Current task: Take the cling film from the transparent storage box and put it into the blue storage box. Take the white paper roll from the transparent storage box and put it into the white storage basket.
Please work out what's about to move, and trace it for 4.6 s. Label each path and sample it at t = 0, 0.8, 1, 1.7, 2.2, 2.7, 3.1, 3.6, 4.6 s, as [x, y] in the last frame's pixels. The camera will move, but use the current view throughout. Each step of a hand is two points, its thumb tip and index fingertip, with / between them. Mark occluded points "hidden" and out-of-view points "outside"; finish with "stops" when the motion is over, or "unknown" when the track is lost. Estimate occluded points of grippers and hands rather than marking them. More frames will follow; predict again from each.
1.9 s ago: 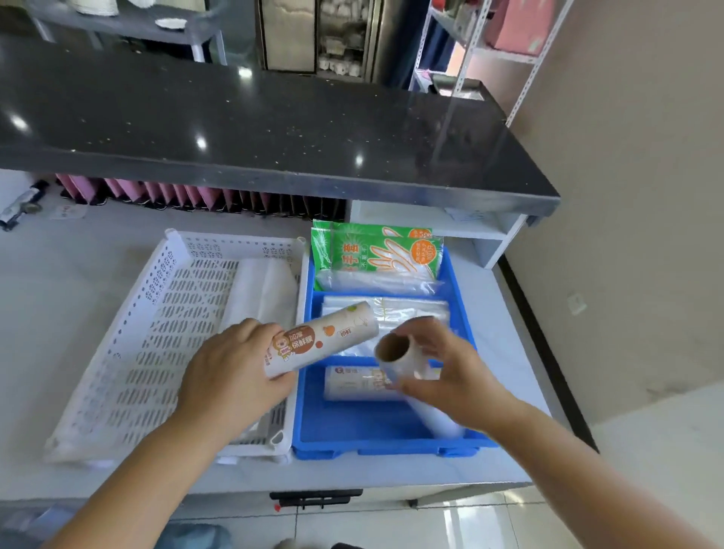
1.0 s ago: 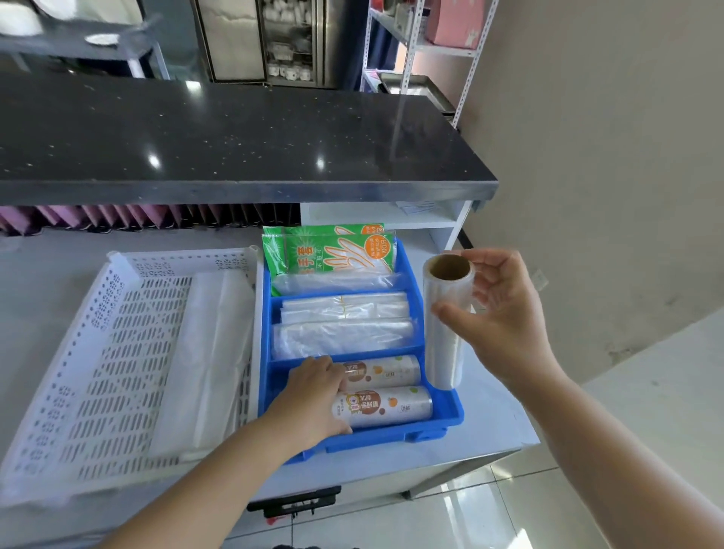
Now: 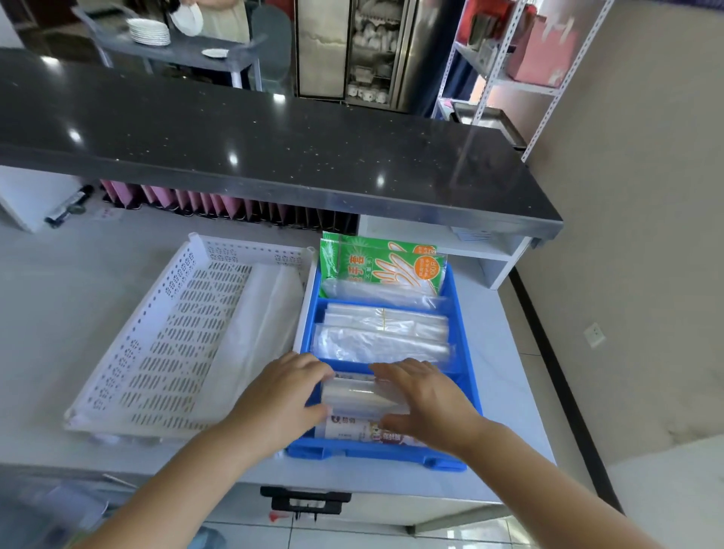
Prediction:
left hand: [332, 403]/[337, 369] [209, 458]/[209, 412] outside outside outside outside outside outside outside
right hand: [378, 418]/[371, 363] [334, 415]/[313, 392] [243, 455]/[211, 447] outside outside outside outside outside outside

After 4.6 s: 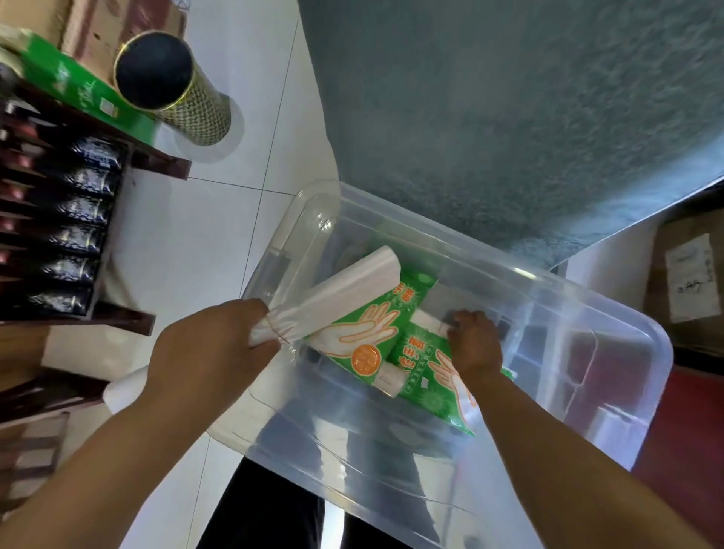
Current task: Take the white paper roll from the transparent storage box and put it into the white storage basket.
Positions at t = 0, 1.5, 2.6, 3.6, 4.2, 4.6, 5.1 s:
banded white bag bundle: [269, 326] outside hidden hidden hidden hidden hidden
banded white bag bundle: [436, 325] outside hidden hidden hidden hidden hidden
left hand: [270, 338]/[255, 337] outside unknown

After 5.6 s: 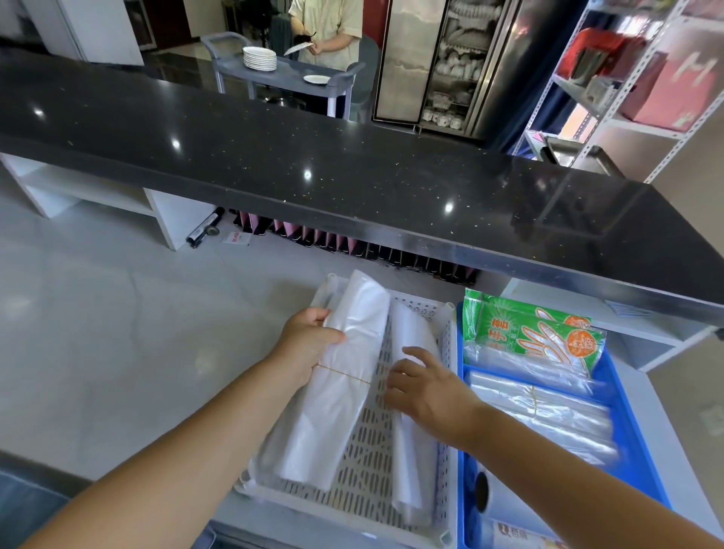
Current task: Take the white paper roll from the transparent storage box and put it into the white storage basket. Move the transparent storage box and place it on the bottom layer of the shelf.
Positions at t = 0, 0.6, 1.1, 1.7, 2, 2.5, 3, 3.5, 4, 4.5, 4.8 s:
banded white bag bundle: [279, 436] [279, 436] [279, 436] [318, 393] [319, 382] [318, 374] stops
banded white bag bundle: [342, 376] [362, 397] [359, 396] [354, 388] stops
left hand: [343, 340]/[340, 319] [367, 359]/[365, 344] [388, 328]/[375, 328] [333, 350]/[335, 328] [327, 385]/[328, 347] [338, 409]/[340, 365] [349, 436]/[361, 405] outside/[152, 534] outside outside outside
right hand: [406, 396]/[392, 399] [412, 395]/[397, 395] [395, 406]/[378, 391] [399, 401]/[379, 390] [372, 401]/[379, 405] [403, 397]/[382, 397] [401, 398]/[378, 374] [261, 517]/[248, 513] outside outside outside

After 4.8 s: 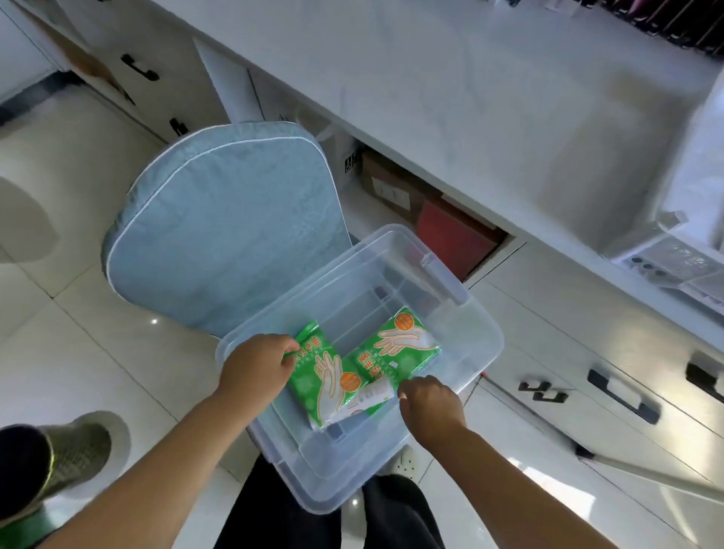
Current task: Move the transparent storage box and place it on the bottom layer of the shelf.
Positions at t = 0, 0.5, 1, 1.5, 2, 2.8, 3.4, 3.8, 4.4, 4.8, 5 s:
green glove packet: [321, 376] [312, 365] [361, 315] [356, 307] [365, 326] outside outside outside outside outside outside
green glove packet: [391, 352] [391, 352] [391, 352] [391, 352] [391, 372] outside outside outside outside outside outside
small white printed roll: [362, 400] [362, 400] [362, 400] [362, 400] [350, 421] outside outside outside outside outside outside
transparent storage box: [360, 364] [363, 366] [367, 367] [358, 367] [365, 379] outside outside outside outside outside outside
left hand: [290, 354]/[297, 342] [287, 310]/[312, 283] [289, 307]/[317, 275] [286, 306]/[315, 280] [307, 314]/[335, 287] outside outside outside outside outside outside
right hand: [410, 394]/[402, 393] [348, 370]/[354, 369] [372, 348]/[368, 353] [382, 389]/[385, 370] [417, 456]/[435, 453] outside outside outside outside outside outside

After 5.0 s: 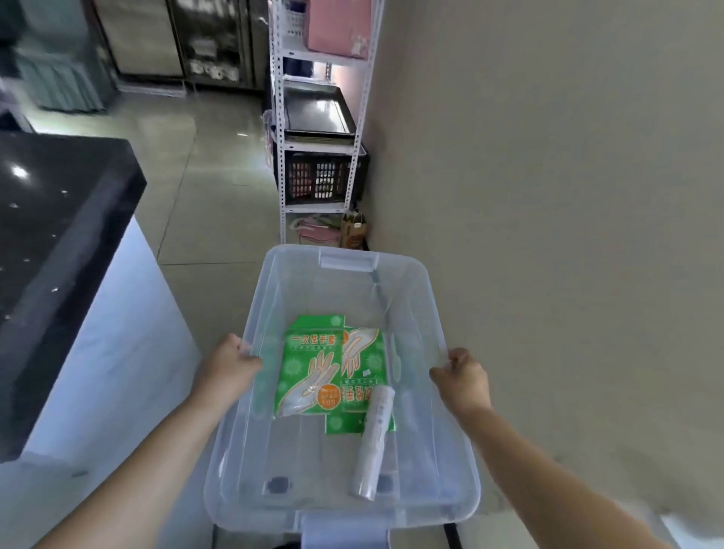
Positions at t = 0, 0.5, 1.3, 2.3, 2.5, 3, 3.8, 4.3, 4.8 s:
green glove packet: [311, 367] [306, 244] [210, 150] [136, 70] [127, 62] [139, 50] [196, 48] [221, 70] [252, 92]
green glove packet: [360, 377] [340, 230] [237, 126] [152, 48] [141, 42] [145, 32] [194, 29] [217, 51] [245, 76]
small white printed roll: [373, 443] [355, 258] [252, 143] [165, 60] [149, 52] [141, 38] [185, 36] [204, 59] [234, 83]
transparent storage box: [344, 391] [335, 252] [233, 149] [158, 70] [147, 63] [148, 53] [195, 52] [215, 73] [242, 96]
left hand: [251, 361]/[245, 359] [264, 239]/[260, 238] [175, 148]/[170, 143] [108, 59]/[101, 58] [100, 49]/[94, 48] [116, 37]/[114, 37] [186, 41]/[184, 40] [217, 63]/[216, 61] [245, 85]/[248, 88]
right hand: [439, 375]/[440, 365] [393, 237]/[395, 232] [275, 138]/[275, 131] [191, 64]/[194, 63] [183, 60]/[186, 59] [184, 58]/[190, 59] [217, 61]/[218, 60] [223, 85]/[229, 86] [249, 105]/[253, 106]

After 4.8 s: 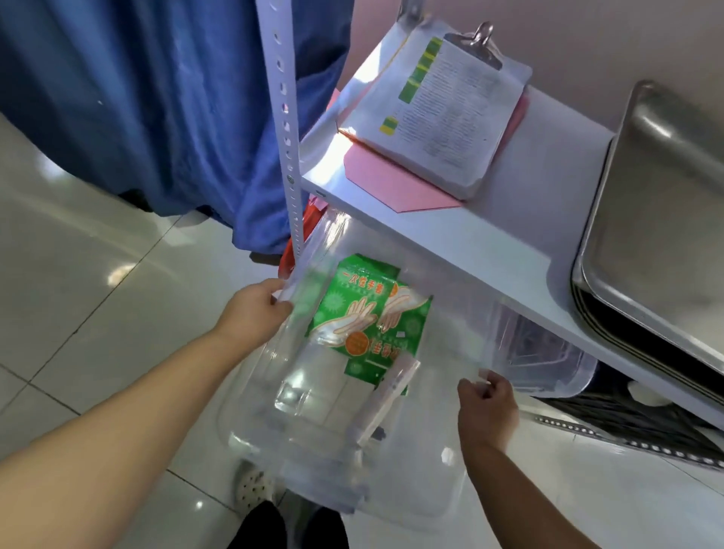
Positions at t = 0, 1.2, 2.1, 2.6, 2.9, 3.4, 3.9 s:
green glove packet: [353, 306] [383, 266] [361, 256] [345, 254] [342, 251] [362, 259] hidden
green glove packet: [395, 334] [420, 289] [396, 275] [379, 275] [374, 273] [397, 279] hidden
small white printed roll: [385, 398] [411, 331] [387, 324] [371, 319] [370, 318] [390, 323] [415, 273]
transparent storage box: [368, 362] [385, 309] [365, 303] [355, 303] [351, 301] [377, 312] [390, 272]
transparent box lid: [526, 345] [527, 351] [448, 348] [378, 312] [377, 309] [384, 306] [396, 264]
left hand: [288, 301]/[290, 286] [282, 307]/[286, 311] [270, 314]/[285, 297] [264, 300]/[277, 296] [268, 313]/[274, 306] [281, 324]/[277, 329] [329, 248]/[320, 247]
right hand: [466, 385]/[478, 372] [562, 391]/[583, 393] [375, 351]/[398, 355] [268, 344]/[289, 327] [280, 350]/[295, 328] [437, 401]/[428, 404] [446, 318]/[455, 321]

